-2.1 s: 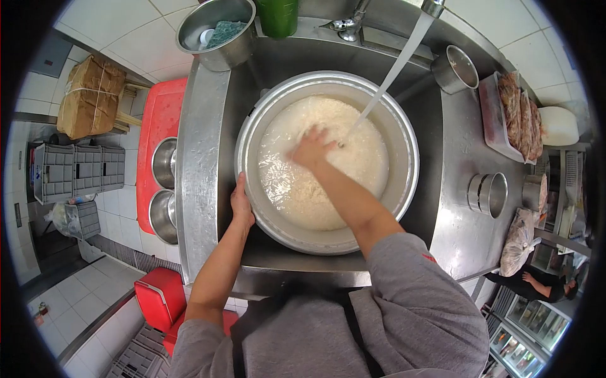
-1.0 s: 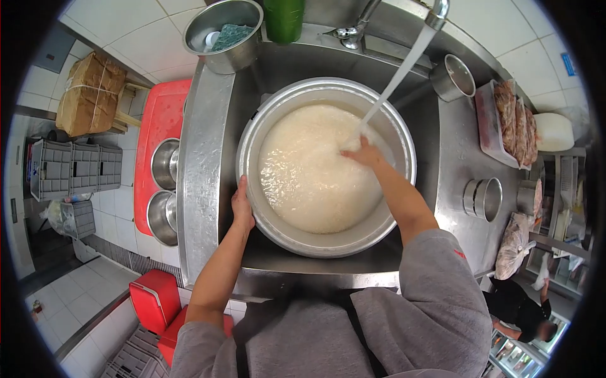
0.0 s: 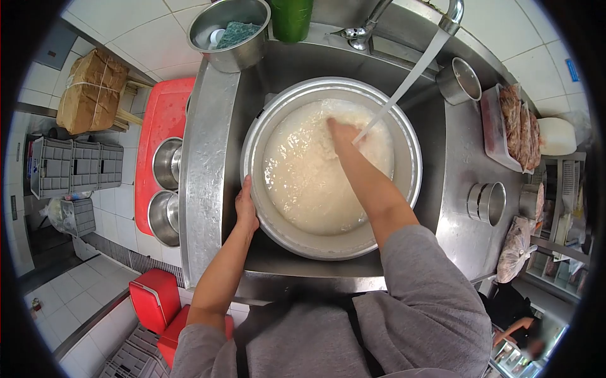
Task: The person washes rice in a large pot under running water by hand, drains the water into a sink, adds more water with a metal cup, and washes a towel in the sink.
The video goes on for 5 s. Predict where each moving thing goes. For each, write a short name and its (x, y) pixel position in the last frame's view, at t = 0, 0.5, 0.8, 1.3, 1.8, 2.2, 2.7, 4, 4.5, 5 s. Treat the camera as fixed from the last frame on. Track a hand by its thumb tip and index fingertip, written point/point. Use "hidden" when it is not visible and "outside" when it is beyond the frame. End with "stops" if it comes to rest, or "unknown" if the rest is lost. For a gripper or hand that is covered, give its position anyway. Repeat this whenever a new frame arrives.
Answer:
large metal pot of rice: (331, 168) (333, 170) (333, 171) (334, 173) (334, 173) (338, 174) (336, 176) (339, 173) (376, 201) (472, 295)
steel cup with a black band: (487, 203) (487, 203) (487, 203) (487, 203) (487, 203) (487, 203) (484, 182) (411, 142) (467, 142) (544, 251)
right hand: (329, 120)/(356, 128) (283, 184)/(286, 160) (320, 212)/(309, 202) (337, 130)/(339, 127) (341, 132)/(340, 132) (457, 159)/(458, 156) (473, 198)/(469, 201) (419, 147)/(413, 150) (483, 157)/(473, 158) (551, 270)/(547, 257)

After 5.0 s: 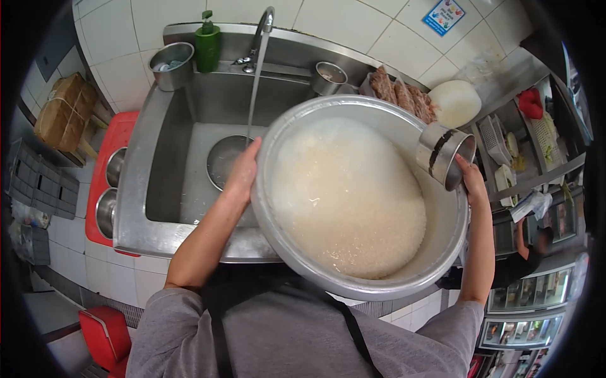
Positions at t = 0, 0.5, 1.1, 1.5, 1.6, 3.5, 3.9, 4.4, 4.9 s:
large metal pot of rice: (361, 197) (406, 206) (404, 202) (402, 200) (402, 200) (407, 203) (409, 203) (412, 206) (406, 203)
steel cup with a black band: (446, 155) (477, 162) (470, 152) (466, 144) (466, 142) (462, 141) (467, 145) (424, 114) (251, 166)
left hand: (260, 139)/(279, 146) (329, 176)/(341, 182) (312, 164)/(319, 168) (301, 158)/(305, 164) (300, 157)/(305, 164) (294, 192)/(296, 188) (486, 161)/(472, 140) (406, 121)/(406, 117) (244, 177)/(226, 163)
right hand: (460, 155)/(453, 157) (484, 170)/(481, 176) (482, 153)/(484, 164) (480, 141)/(486, 154) (480, 139)/(486, 151) (477, 139)/(483, 147) (479, 140)/(479, 145) (477, 140)/(477, 147) (480, 155)/(471, 141)

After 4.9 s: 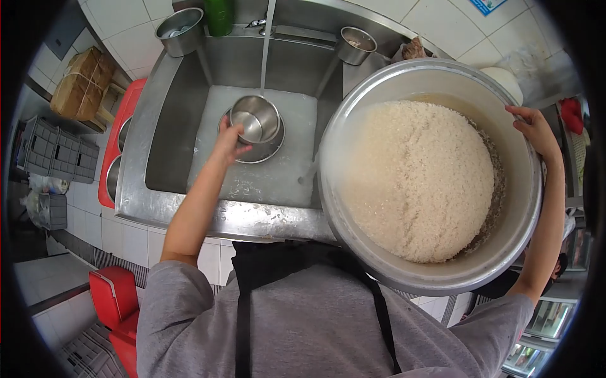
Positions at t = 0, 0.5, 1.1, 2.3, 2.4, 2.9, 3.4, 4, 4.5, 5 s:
large metal pot of rice: (431, 177) (430, 175) (431, 176) (431, 177) (432, 176) (434, 175) (435, 177) (438, 180) (440, 178) (444, 178)
steel cup with a black band: (254, 120) (278, 141) (295, 137) (313, 154) (313, 151) (315, 154) (318, 159) (321, 164) (322, 158) (322, 158)
left hand: (244, 130)/(229, 117) (271, 150)/(253, 143) (289, 145)/(265, 134) (317, 169)/(292, 162) (318, 168)/(296, 160) (319, 170)/(296, 164) (322, 175)/(300, 166) (327, 180)/(305, 169) (328, 176)/(305, 164) (328, 177)/(305, 163)
right hand: (519, 127)/(509, 109) (517, 127)/(508, 110) (518, 130)/(511, 114) (516, 127)/(511, 121) (518, 127)/(511, 120) (517, 124)/(511, 117) (518, 125)/(512, 118) stops

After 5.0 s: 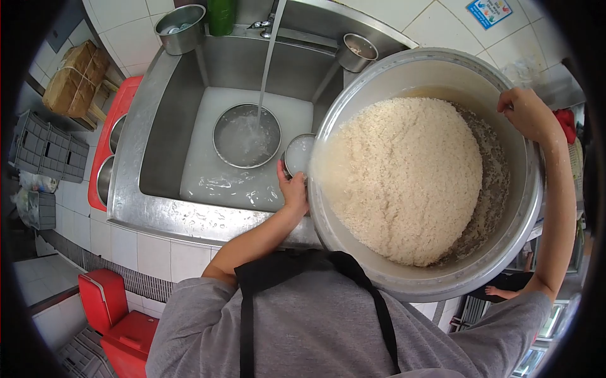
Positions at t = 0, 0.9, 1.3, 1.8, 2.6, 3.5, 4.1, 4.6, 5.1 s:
large metal pot of rice: (426, 175) (428, 176) (429, 176) (437, 177) (449, 177) (456, 179) stops
steel cup with a black band: (298, 155) (301, 153) (303, 152) (304, 155) (318, 156) (326, 156) stops
left hand: (304, 174)/(282, 160) (306, 171)/(284, 159) (307, 171)/(285, 157) (310, 175)/(288, 161) (323, 176)/(299, 161) (330, 175)/(307, 160) unknown

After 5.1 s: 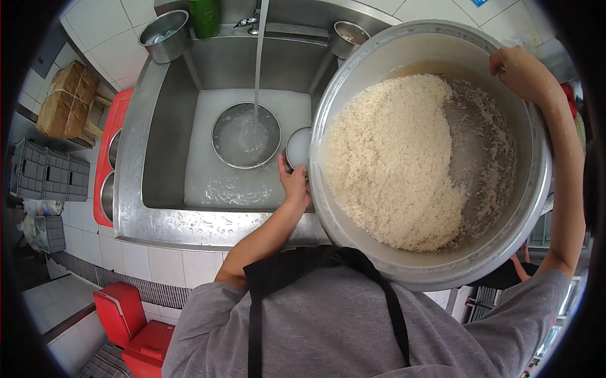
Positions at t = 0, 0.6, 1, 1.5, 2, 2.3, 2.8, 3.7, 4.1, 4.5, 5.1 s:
large metal pot of rice: (431, 155) (430, 155) (422, 161) (419, 171) (415, 166) (411, 169) (413, 169) (409, 162) (406, 161) stops
steel cup with a black band: (299, 148) (299, 149) (292, 149) (251, 120) (238, 111) (242, 111) (236, 98) (224, 47) (223, 34) (227, 37) (230, 40)
left hand: (305, 168)/(283, 154) (304, 167)/(283, 155) (286, 165)/(268, 151) (234, 132)/(225, 117) (217, 121)/(211, 103) (221, 120)/(218, 103) (216, 99)/(216, 82) (196, 44)/(209, 21) (196, 28)/(213, 5) (202, 29)/(218, 5) (202, 33)/(217, 6)
right hand: (506, 73)/(500, 69) (506, 76)/(501, 72) (511, 128)/(505, 122) (492, 164)/(488, 157) (496, 162)/(493, 155) (496, 162)/(492, 155) (497, 162)/(492, 155) (497, 167)/(495, 158) stops

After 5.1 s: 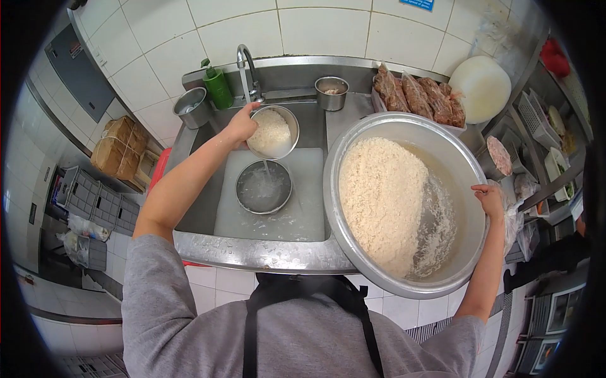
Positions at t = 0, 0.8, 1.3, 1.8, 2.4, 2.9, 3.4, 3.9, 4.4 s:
steel cup with a black band: (273, 132) (286, 114) (402, 122) (299, 98) (262, 123) (254, 130) (259, 132) (254, 149) (256, 136)
left hand: (254, 128)/(260, 106) (270, 116)/(275, 97) (380, 125)/(404, 119) (288, 104)/(285, 94) (252, 114)/(253, 118) (255, 111)/(259, 110) (251, 125)/(246, 130) (267, 118)/(269, 121) (249, 128)/(251, 134)
right hand: (478, 194)/(474, 188) (476, 192)/(476, 186) (475, 192)/(476, 189) (475, 178)/(479, 172) (239, 85)/(239, 89) (263, 124)/(267, 130) (269, 140)/(265, 147) (262, 154)/(259, 158) (266, 143)/(263, 146)

